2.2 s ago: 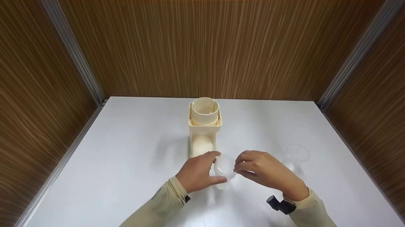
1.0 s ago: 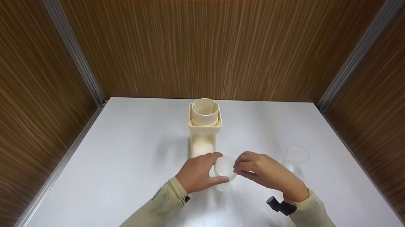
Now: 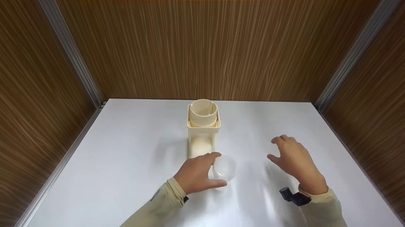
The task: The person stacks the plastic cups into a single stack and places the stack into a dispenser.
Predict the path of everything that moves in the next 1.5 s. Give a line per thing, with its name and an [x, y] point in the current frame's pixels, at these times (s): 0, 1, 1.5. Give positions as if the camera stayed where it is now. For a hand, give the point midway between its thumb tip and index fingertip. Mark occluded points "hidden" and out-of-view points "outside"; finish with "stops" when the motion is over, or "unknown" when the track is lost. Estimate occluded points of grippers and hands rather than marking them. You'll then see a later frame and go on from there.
clear plastic cup: [288, 158] [281, 159] [261, 163]
right hand: [274, 148] [282, 155] [267, 163]

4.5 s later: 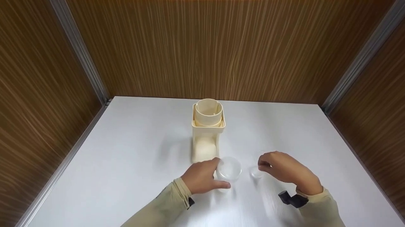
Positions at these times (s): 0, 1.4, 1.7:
right hand: [264, 168] [265, 168] [266, 158]

